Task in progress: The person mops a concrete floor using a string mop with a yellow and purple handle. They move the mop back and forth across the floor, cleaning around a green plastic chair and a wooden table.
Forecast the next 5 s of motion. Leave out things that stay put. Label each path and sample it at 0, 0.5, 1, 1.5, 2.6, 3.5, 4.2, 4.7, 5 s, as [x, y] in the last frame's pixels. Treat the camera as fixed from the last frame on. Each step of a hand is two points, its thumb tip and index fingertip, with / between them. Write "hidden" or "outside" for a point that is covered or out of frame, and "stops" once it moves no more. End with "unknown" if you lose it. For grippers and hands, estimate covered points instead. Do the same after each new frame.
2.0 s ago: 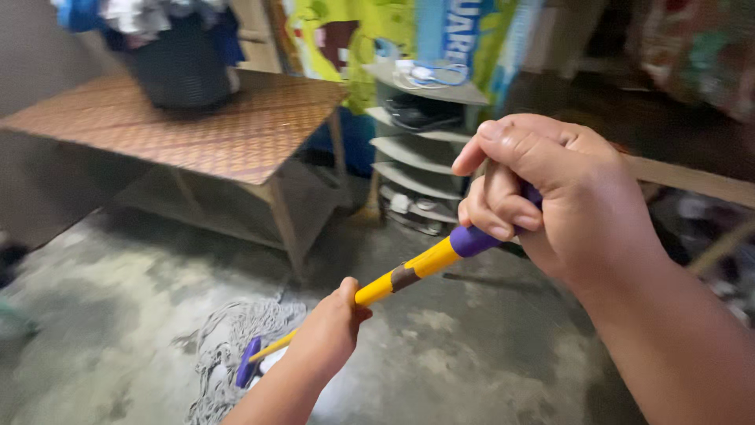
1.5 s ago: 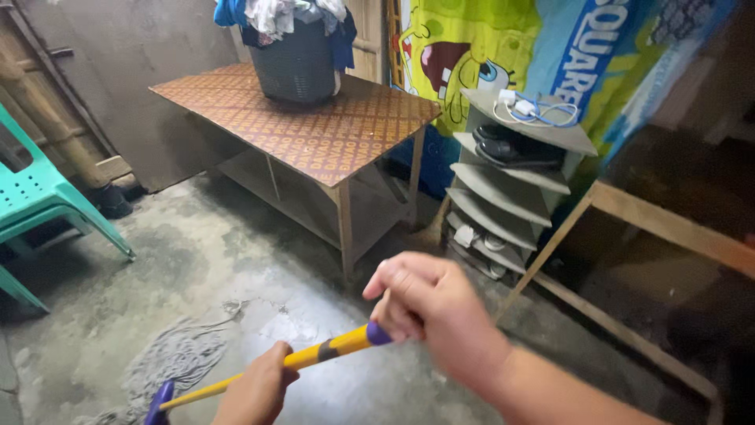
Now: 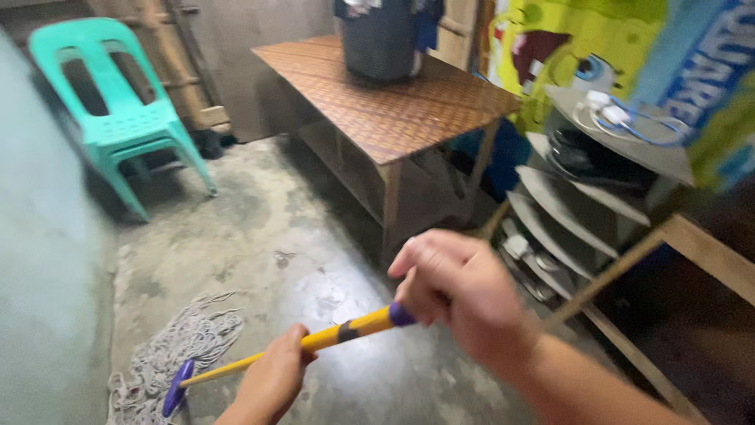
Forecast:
string mop with yellow and purple handle: [309, 344] [429, 284] [564, 212] [436, 314] [533, 251] [504, 279] [439, 299] [428, 287] [538, 207]
left hand: [311, 352]/[303, 349] [405, 302]/[398, 294] [524, 240]/[509, 235] [399, 336]/[381, 333] [497, 274]/[480, 267] [471, 295]/[453, 283] [413, 311]/[402, 311] [392, 309]/[388, 308] [514, 235]/[498, 222]
right hand: [416, 247]/[403, 276] [564, 153]/[550, 180] outside/[733, 47] [540, 195]/[537, 222] [708, 126]/[684, 113] [732, 120]/[689, 160] [591, 173]/[571, 205] [529, 177]/[525, 204] [679, 64]/[659, 90]

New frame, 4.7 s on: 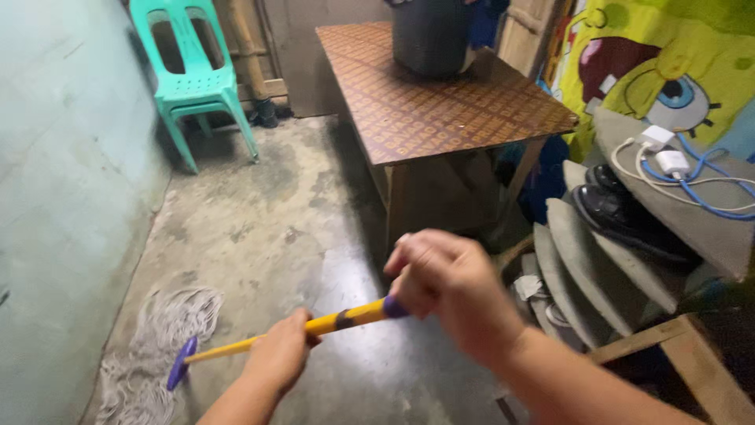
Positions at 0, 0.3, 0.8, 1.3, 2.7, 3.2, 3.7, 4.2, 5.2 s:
string mop with yellow and purple handle: [313, 327] [460, 273] [480, 257] [262, 363] [272, 281] [194, 307] [87, 316] [145, 234] [32, 195]
left hand: [309, 332]/[308, 330] [454, 293]/[443, 272] [472, 276]/[455, 264] [311, 368]/[299, 344] [320, 315]/[304, 277] [229, 367]/[204, 329] [234, 310]/[215, 270] [176, 300]/[139, 274] [164, 266]/[130, 230]
right hand: [409, 241]/[399, 272] [669, 132]/[634, 163] [680, 126]/[674, 128] [387, 282]/[385, 316] [360, 282]/[343, 259] [282, 342]/[277, 334] [167, 336]/[177, 309] [189, 243]/[183, 245] [56, 202]/[48, 196]

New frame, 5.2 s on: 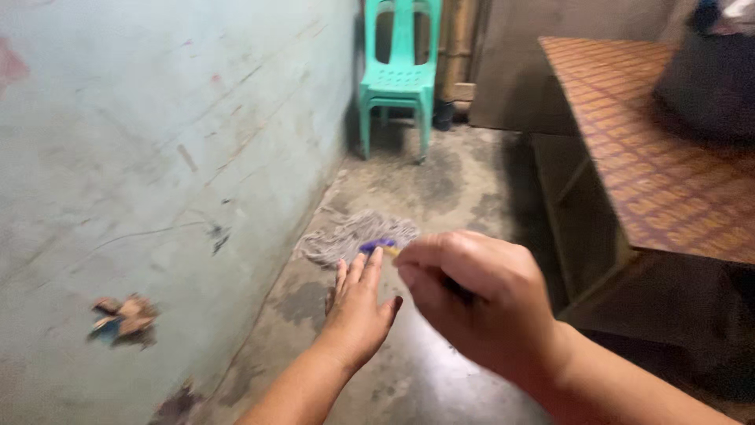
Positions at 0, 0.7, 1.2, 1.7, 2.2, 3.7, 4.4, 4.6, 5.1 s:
string mop with yellow and purple handle: [390, 251] [369, 212] [395, 218] [399, 206] [404, 214] [362, 238] [350, 216] [332, 239] [287, 295]
left hand: [397, 302]/[376, 246] [352, 287]/[333, 239] [395, 263]/[379, 209] [357, 283]/[331, 230] [397, 264]/[375, 204] [382, 302]/[353, 237] [317, 332]/[287, 271] [341, 332]/[320, 263] [378, 328]/[369, 256]
right hand: [409, 268]/[409, 260] [372, 238]/[371, 228] [403, 249]/[400, 239] [434, 267]/[429, 242] [424, 238]/[419, 223] [388, 274]/[390, 265] [377, 260]/[389, 251] [350, 295]/[373, 289] [346, 386]/[363, 347]

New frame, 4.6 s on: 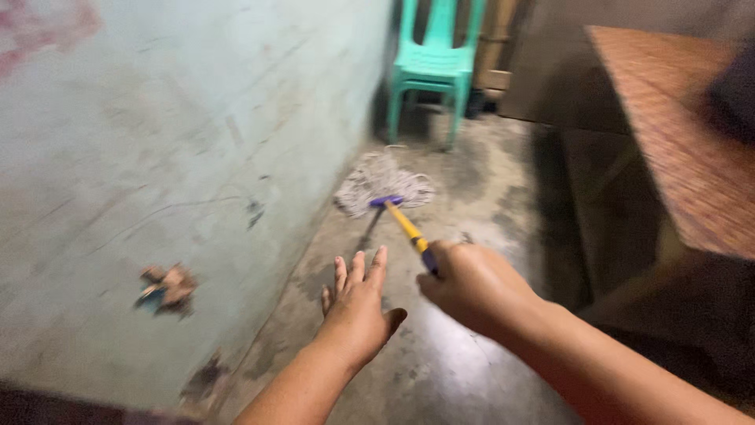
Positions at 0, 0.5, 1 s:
string mop with yellow and purple handle: [403, 223] [402, 279] [429, 289]
left hand: [403, 317]/[381, 246] [446, 316]/[442, 242] [433, 384]/[424, 302]
right hand: [423, 281]/[444, 276] [478, 375]/[480, 336] [462, 394]/[469, 352]

